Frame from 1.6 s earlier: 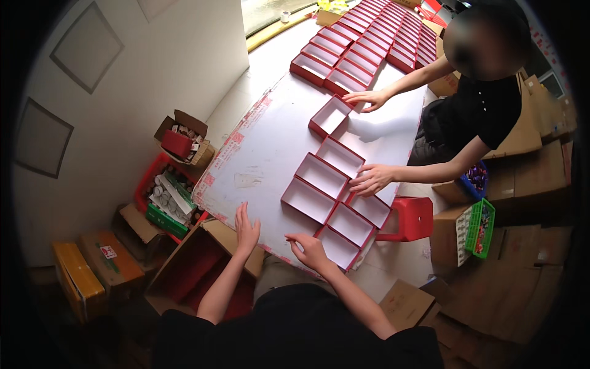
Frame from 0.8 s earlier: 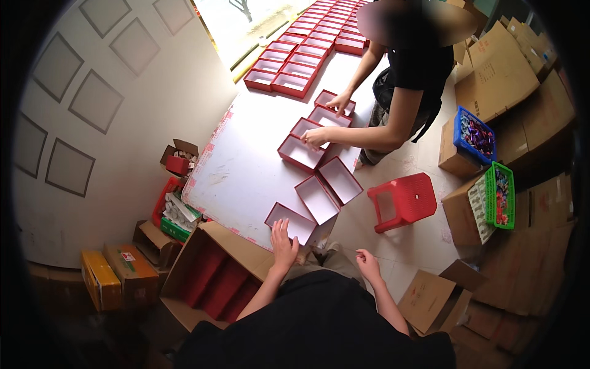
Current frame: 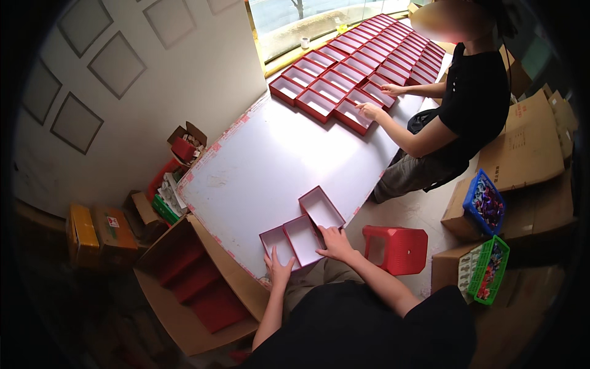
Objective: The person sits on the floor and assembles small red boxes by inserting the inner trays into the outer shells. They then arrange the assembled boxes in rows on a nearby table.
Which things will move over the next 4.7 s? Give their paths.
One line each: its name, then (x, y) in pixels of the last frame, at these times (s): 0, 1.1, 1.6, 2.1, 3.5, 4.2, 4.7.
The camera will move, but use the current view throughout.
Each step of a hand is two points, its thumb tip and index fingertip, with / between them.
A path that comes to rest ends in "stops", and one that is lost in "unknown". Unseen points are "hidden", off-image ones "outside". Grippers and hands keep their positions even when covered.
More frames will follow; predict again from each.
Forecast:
open red box tray with white lining: (277, 246) (316, 220) (337, 206) (367, 174) (401, 117) stops
open red box tray with white lining: (303, 240) (336, 197) (354, 178) (384, 155) (409, 103) stops
open red box tray with white lining: (322, 209) (351, 177) (372, 160) (400, 143) (415, 91) stops
left hand: (291, 258)/(271, 245) (326, 228)/(313, 221) (346, 215)/(340, 209) (376, 186)/(371, 180) (355, 190)/(350, 187) (415, 287)/(414, 285) (369, 316)/(367, 315)
right hand: (318, 249)/(322, 225) (352, 208)/(351, 184) (361, 207)/(360, 183) (387, 180)/(387, 158) (396, 128)/(393, 125) (359, 266)/(353, 265) (269, 300)/(262, 301)

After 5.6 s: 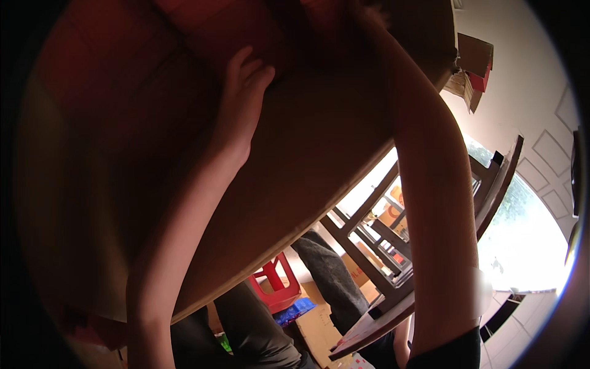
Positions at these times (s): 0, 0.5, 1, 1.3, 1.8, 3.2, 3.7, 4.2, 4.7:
red box base with white lining: hidden hidden hidden (388, 368) (376, 334) outside outside (370, 357) (385, 368)
red box lid: hidden hidden (471, 280) (390, 354) (374, 316) (391, 356) (397, 309) (382, 281) (381, 282)
closed red box: hidden hidden hidden outside (362, 344) hidden (376, 334) stops
left hand: (266, 65)/(250, 50) (262, 29)/(275, 34) unknown
right hand: outside/(373, 5) outside/(352, 4) unknown

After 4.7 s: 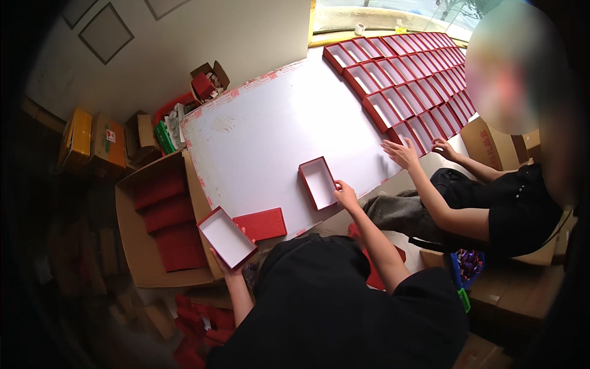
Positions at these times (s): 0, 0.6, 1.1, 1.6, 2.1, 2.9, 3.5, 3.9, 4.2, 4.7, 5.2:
red box base with white lining: (227, 238) (229, 238) (229, 239) (229, 241) (234, 226) (235, 229) (217, 310) (203, 312) (190, 307) (175, 301) (190, 284)
red box lid: (318, 183) (314, 185) (313, 185) (313, 191) (256, 208) (252, 224) (237, 237) (203, 282) (176, 304) (180, 289) (197, 276)
left hand: (209, 248)/(227, 225) (210, 247)/(230, 226) (212, 247)/(227, 227) (211, 247)/(227, 228) (235, 225)/(229, 218) (234, 229)/(232, 219) (208, 321)/(205, 299) (196, 324)/(199, 307) (182, 314)/(190, 301) (169, 304)/(176, 292) (187, 284)/(193, 271)
right hand: (335, 190)/(334, 182) (330, 192)/(328, 183) (330, 192)/(327, 184) (330, 200)/(325, 189) (276, 224)/(264, 204) (263, 233)/(259, 195) (236, 220)/(229, 234) (202, 280)/(200, 272) (182, 310)/(163, 291) (180, 303)/(166, 277) (193, 284)/(190, 264)

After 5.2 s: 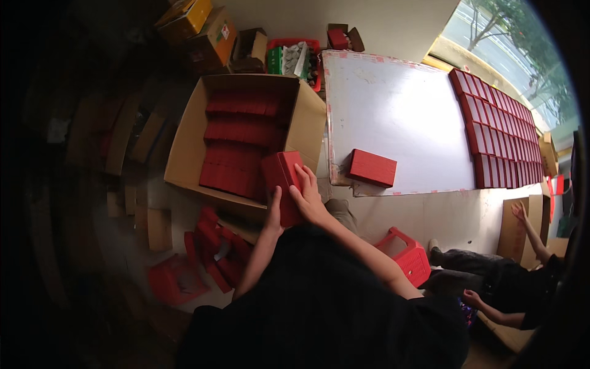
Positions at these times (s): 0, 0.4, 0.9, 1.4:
red box base with white lining: (278, 189) (296, 185) (247, 134) (231, 139)
red box lid: (291, 184) (295, 173) (250, 126) (238, 136)
closed red box: (372, 168) (370, 169) (290, 127) (254, 131)
left hand: (276, 187)/(279, 180) (276, 177)/(293, 172) (234, 128)/(246, 130) (226, 140)/(226, 140)
right hand: (290, 188)/(297, 166) (354, 185)/(356, 152) (292, 127)/(297, 126) (254, 145)/(263, 128)

